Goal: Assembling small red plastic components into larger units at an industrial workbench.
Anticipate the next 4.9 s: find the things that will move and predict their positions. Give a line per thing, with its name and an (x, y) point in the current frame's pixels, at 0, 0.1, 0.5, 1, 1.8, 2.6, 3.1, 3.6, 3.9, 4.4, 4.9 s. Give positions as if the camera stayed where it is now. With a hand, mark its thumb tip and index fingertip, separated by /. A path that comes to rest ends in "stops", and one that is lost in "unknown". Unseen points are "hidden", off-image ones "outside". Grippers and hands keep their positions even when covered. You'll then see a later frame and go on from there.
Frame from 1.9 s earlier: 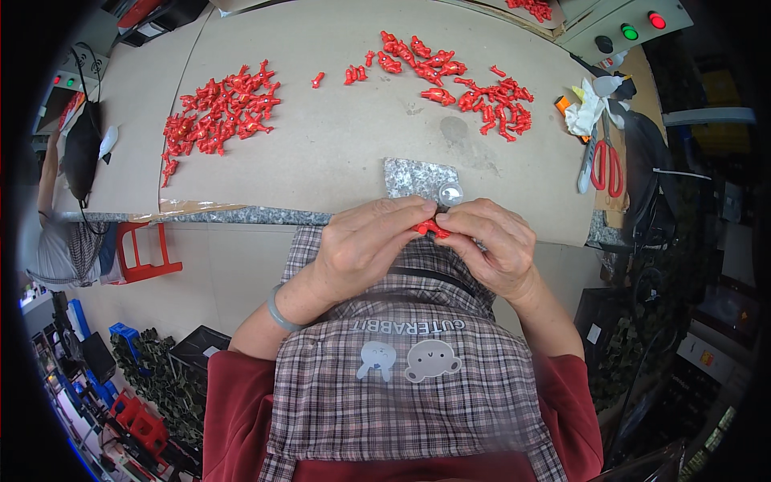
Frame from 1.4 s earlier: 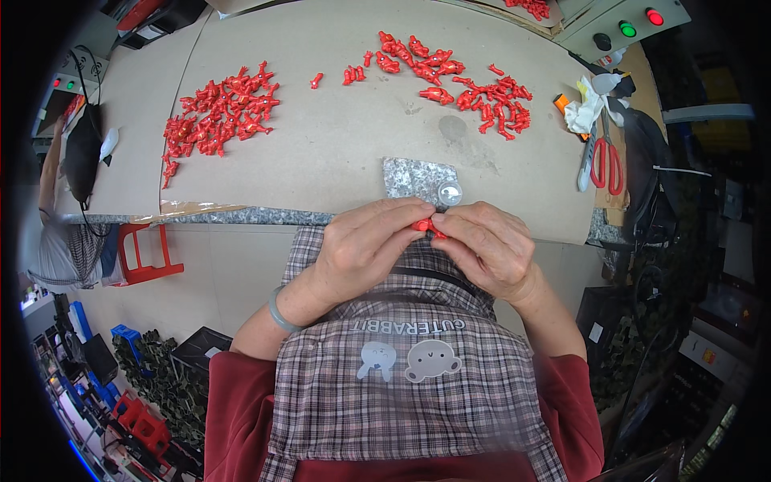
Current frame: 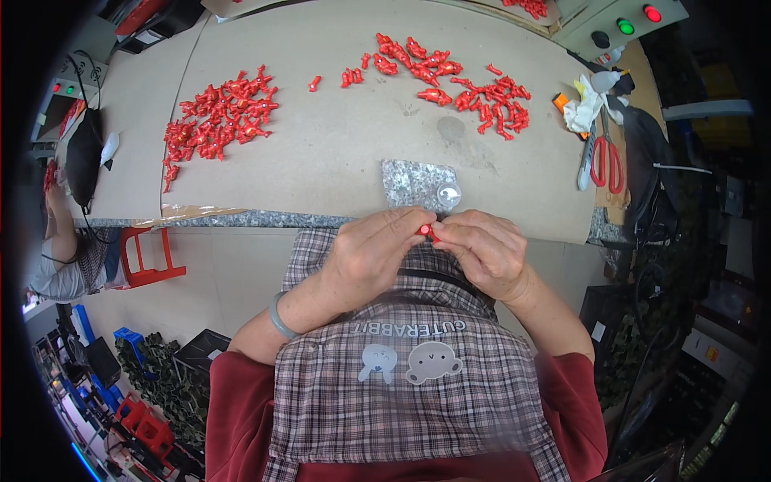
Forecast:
red plastic figure body: (428, 231) (425, 228) (380, 192) (318, 193) (342, 196) (383, 201) (391, 201) (394, 199) (391, 195) stops
small red plastic limb: (314, 83) (314, 83) (314, 83) (316, 88) (417, 118) (483, 177) (483, 181) (471, 199) (466, 199) stops
left hand: (418, 232)/(425, 213) (419, 233)/(423, 210) (377, 205)/(383, 173) (297, 185)/(336, 144) (320, 193)/(349, 171) (382, 217)/(385, 192) (394, 217)/(393, 196) (398, 217)/(396, 199) (397, 213)/(392, 195) (400, 212)/(393, 192) (403, 213)/(407, 178)
right hand: (433, 242)/(439, 230) (434, 239)/(439, 226) (407, 190)/(405, 173) (336, 81)/(321, 78) (428, 119)/(424, 110) (490, 178)/(490, 171) (486, 186)/(479, 173) (480, 196)/(473, 188) (475, 198)/(472, 189) stops

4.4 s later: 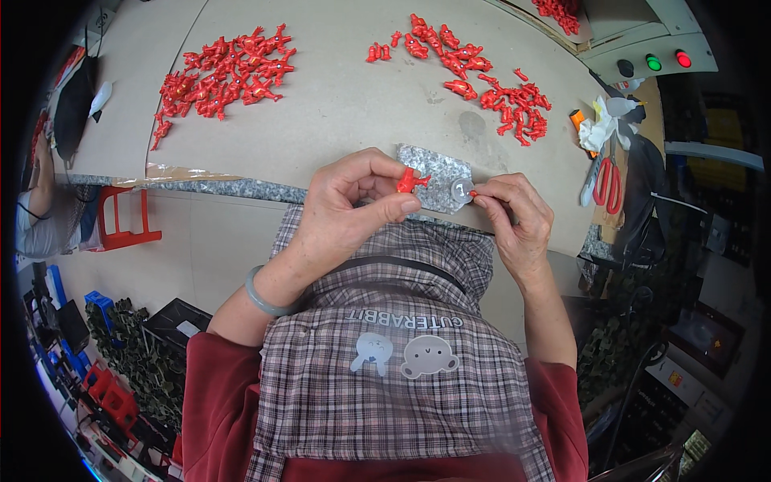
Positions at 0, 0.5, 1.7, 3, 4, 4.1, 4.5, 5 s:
red plastic figure body: (408, 181) (408, 179) (429, 194) (436, 193) (441, 216) stops
small red plastic limb: (473, 193) (472, 195) (488, 190) (487, 195) (459, 222) (458, 223) hidden hidden
left hand: (413, 201)/(407, 178) (415, 202)/(423, 166) (424, 209)/(436, 182) (431, 208)/(442, 186) (441, 231)/(448, 205) (441, 232)/(448, 206) stops
right hand: (480, 195)/(481, 187) (480, 196)/(481, 190) (491, 196)/(489, 183) (489, 205)/(486, 186) (455, 226)/(463, 215) (454, 227)/(463, 217) stops

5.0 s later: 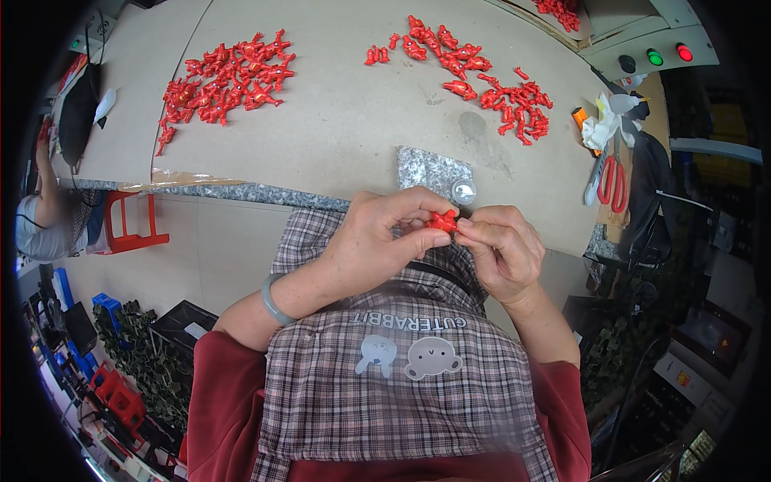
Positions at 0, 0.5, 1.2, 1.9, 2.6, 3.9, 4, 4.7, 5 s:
red plastic figure body: (442, 223) (442, 223) (443, 223) (439, 216) (423, 189) (438, 199) (439, 201) (439, 206) (438, 199)
left hand: (443, 235)/(450, 214) (446, 239)/(450, 215) (444, 237)/(448, 215) (444, 236)/(446, 210) (423, 196)/(450, 174) (431, 211)/(448, 191) (432, 214)/(449, 193) (434, 219)/(449, 200) (434, 213)/(450, 192)
right hand: (451, 231)/(463, 221) (451, 231)/(464, 223) (451, 231)/(463, 222) (452, 227)/(459, 212) (510, 143)/(509, 124) (455, 216)/(459, 203) (456, 218)/(458, 209) (452, 218)/(458, 213) (450, 213)/(460, 207)

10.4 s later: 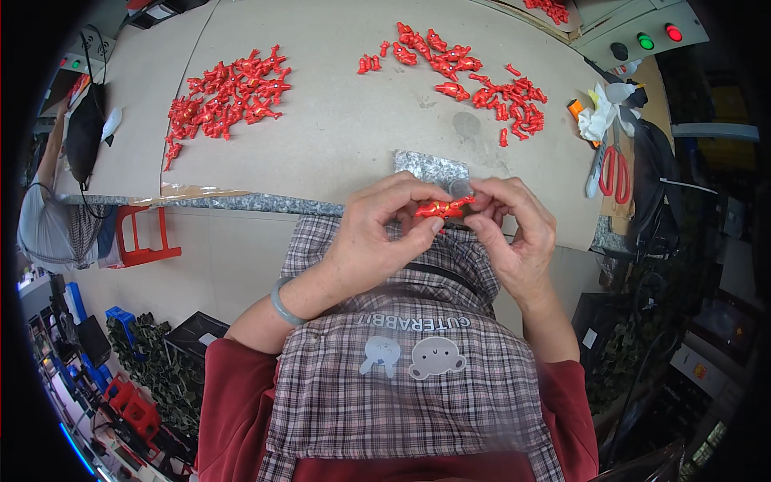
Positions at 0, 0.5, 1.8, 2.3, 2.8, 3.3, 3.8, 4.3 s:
red plastic figure body: (442, 210) (441, 219) (437, 222) (437, 221) (437, 220) (435, 218) (430, 216) (426, 192)

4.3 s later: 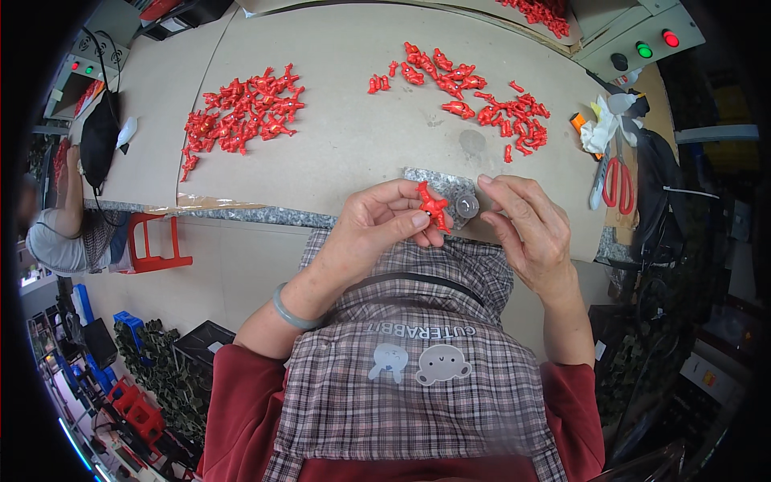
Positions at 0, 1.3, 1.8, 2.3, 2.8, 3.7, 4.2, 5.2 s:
small red plastic limb: (508, 153) (519, 144) (521, 144) (521, 150) (513, 174) (499, 200) (486, 201) (478, 205)
red plastic figure body: (459, 110) (459, 110) (459, 110) (467, 113) (447, 130) (417, 187) (412, 180) (413, 191)
left hand: (427, 216)/(440, 201) (240, 91)/(241, 82) (306, 82)/(306, 67) (459, 117)/(465, 102) (438, 134)/(446, 123) (416, 200)/(418, 174) (418, 191)/(425, 163) (416, 199)/(427, 180)
right hand: (484, 217)/(484, 179) (515, 163)/(518, 159) (520, 163)/(519, 153) (522, 173)/(519, 159) (516, 176)/(505, 171) (507, 199)/(492, 198) (494, 201)/(488, 194) (491, 212)/(482, 203)

